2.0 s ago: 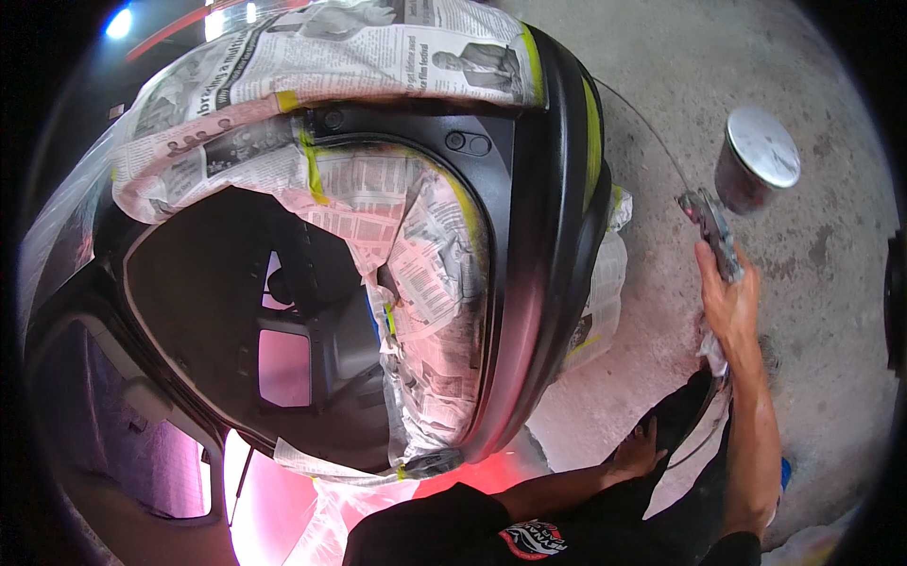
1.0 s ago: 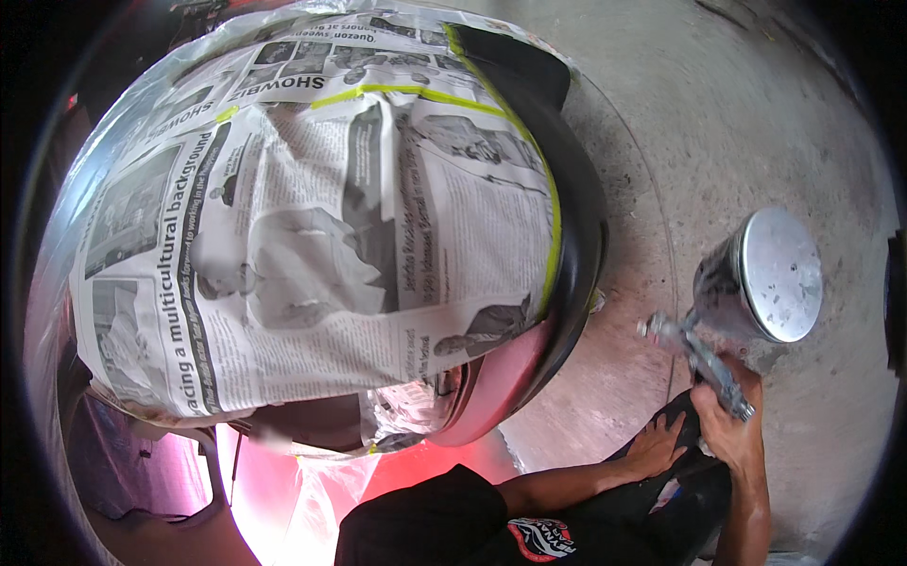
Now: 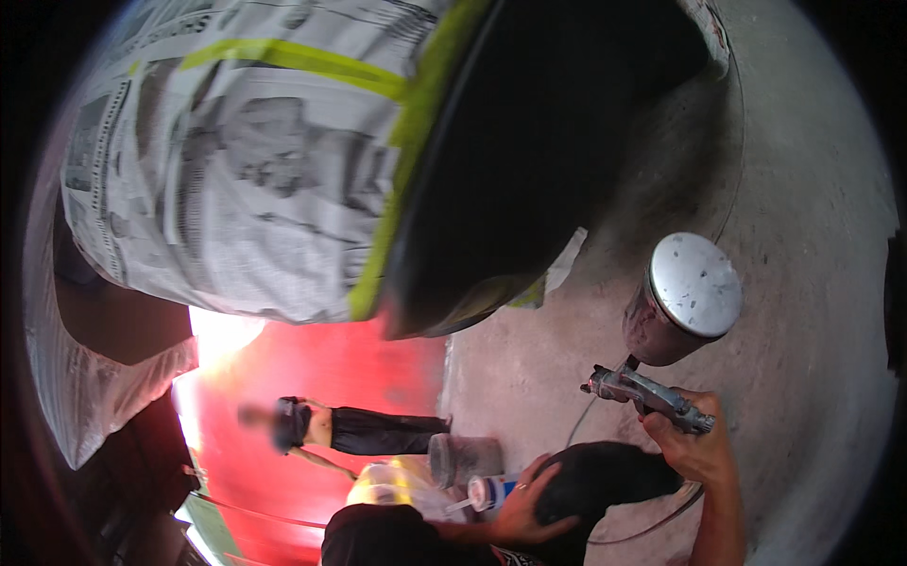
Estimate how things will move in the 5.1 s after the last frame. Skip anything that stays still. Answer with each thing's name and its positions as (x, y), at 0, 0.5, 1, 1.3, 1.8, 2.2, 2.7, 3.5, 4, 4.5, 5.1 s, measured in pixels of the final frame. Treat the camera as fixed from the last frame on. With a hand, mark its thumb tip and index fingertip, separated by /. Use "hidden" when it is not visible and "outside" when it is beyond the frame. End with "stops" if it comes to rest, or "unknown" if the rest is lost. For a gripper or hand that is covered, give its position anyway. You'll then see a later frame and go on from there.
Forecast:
paint spray gun with metal cup: (655, 351) (773, 180) (709, 159) (783, 87) (736, 142) (763, 93) (753, 20) hidden hidden (725, 67) (777, 204)
air hose: (658, 524) (719, 400) (724, 384) (756, 324) (780, 316) (815, 296) (833, 259) (875, 190) hidden hidden (815, 457)
left hand: (572, 521)/(552, 466) (580, 517)/(529, 481) (592, 502)/(532, 466) (607, 490)/(540, 457) (602, 488)/(536, 466) (602, 477)/(540, 458) (606, 475)/(545, 456) (610, 472)/(549, 455) (619, 464)/(555, 447) (616, 467)/(556, 449) (609, 476)/(548, 458)
right hand: (635, 415)/(648, 422) (742, 218)/(741, 235) (700, 204)/(711, 210) (758, 129)/(769, 140) (731, 179)/(741, 188) (771, 133)/(777, 158) (765, 67)/(776, 90) outside unknown

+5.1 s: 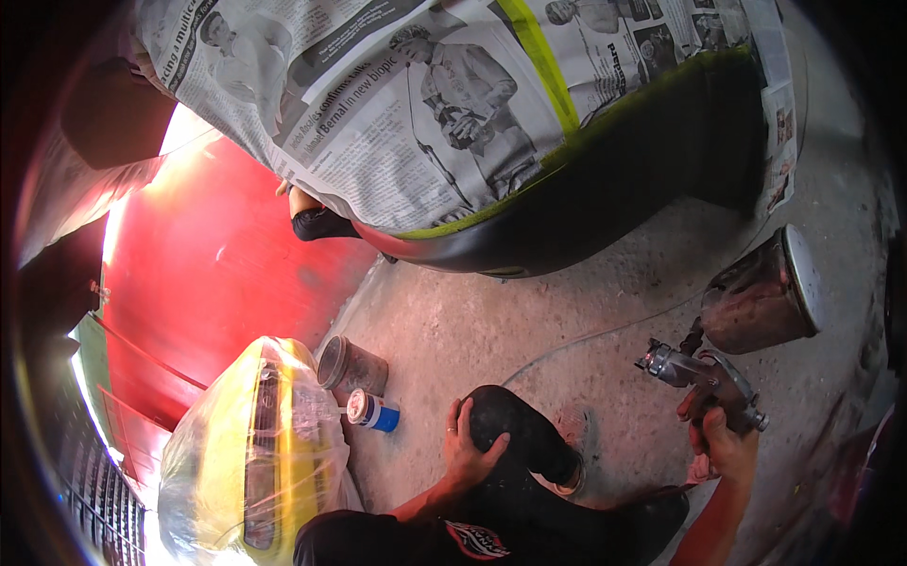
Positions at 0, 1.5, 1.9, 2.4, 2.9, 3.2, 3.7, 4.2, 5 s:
paint spray gun with metal cup: (723, 344) (793, 314) (651, 368) (621, 350) (679, 401) (585, 348) (547, 345) (662, 355) (714, 317)
air hose: (666, 491) (649, 486) (550, 518) (533, 531) (571, 510) (552, 486) (512, 479) (592, 476) (630, 461)
left hand: (506, 437)/(468, 400) (514, 437)/(480, 398) (521, 440)/(487, 399) (515, 438)/(484, 400) (501, 453)/(469, 418) (500, 456)/(470, 421) (493, 456)/(463, 421) (478, 445)/(448, 410) (484, 441)/(454, 407)
right hand: (718, 399)/(699, 395) (755, 347)/(751, 350) (619, 454)/(638, 407) (565, 403)/(596, 399) (623, 399)/(638, 400) (562, 383)/(576, 366) (520, 381)/(528, 387) (628, 372)/(621, 372) (680, 333)/(671, 344)

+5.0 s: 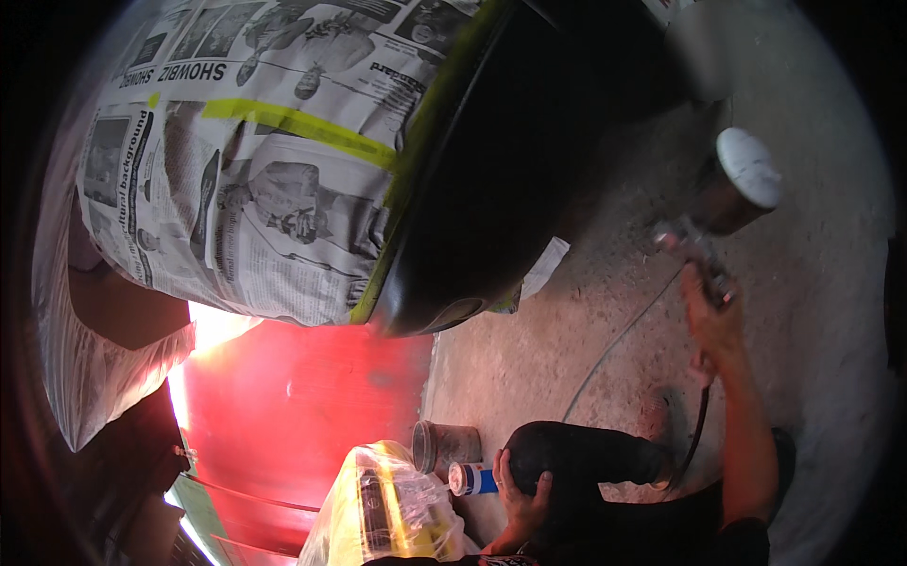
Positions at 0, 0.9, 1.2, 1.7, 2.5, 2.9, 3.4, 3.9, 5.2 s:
paint spray gun with metal cup: (713, 229) (739, 158) (750, 119) (735, 22) hidden outside (732, 8) (744, 180) (490, 405)
air hose: (696, 439) (722, 359) (770, 341) (839, 274) (821, 155) (850, 169) (819, 351) (781, 439) outside
left hand: (550, 474)/(507, 451) (556, 460)/(515, 434) (566, 434)/(525, 409) (579, 418)/(536, 393) (586, 410)/(544, 387) unknown
right hand: (684, 270)/(686, 287) (718, 188)/(725, 210) (752, 151)/(755, 187) (756, 55)/(771, 94) outside outside/(717, 27) (734, 73)/(748, 92) (744, 243)/(740, 268) (495, 485)/(531, 475)

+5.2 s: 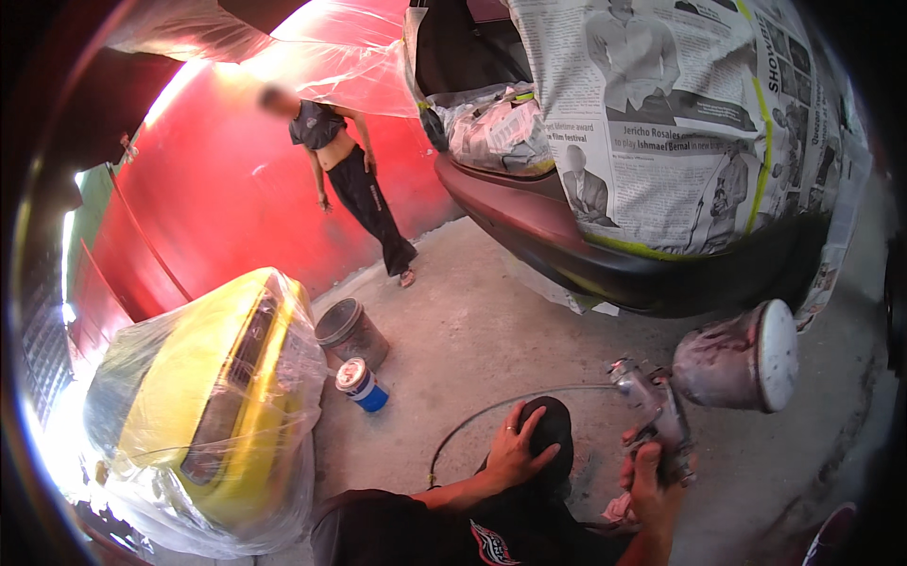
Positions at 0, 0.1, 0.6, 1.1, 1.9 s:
paint spray gun with metal cup: (686, 386) (763, 387) (727, 531) (631, 448) (453, 464)
air hose: (601, 526) (609, 526) (447, 410) (398, 438) (398, 520)
left hand: (558, 449)/(545, 407) (560, 450)/(546, 409) (567, 451)/(557, 410) (486, 478)/(469, 438) (454, 468)/(460, 425)
right hand: (664, 437)/(644, 444) (727, 422)/(705, 426) (712, 518)/(717, 502) (603, 473)/(604, 472) (440, 489)/(450, 495)

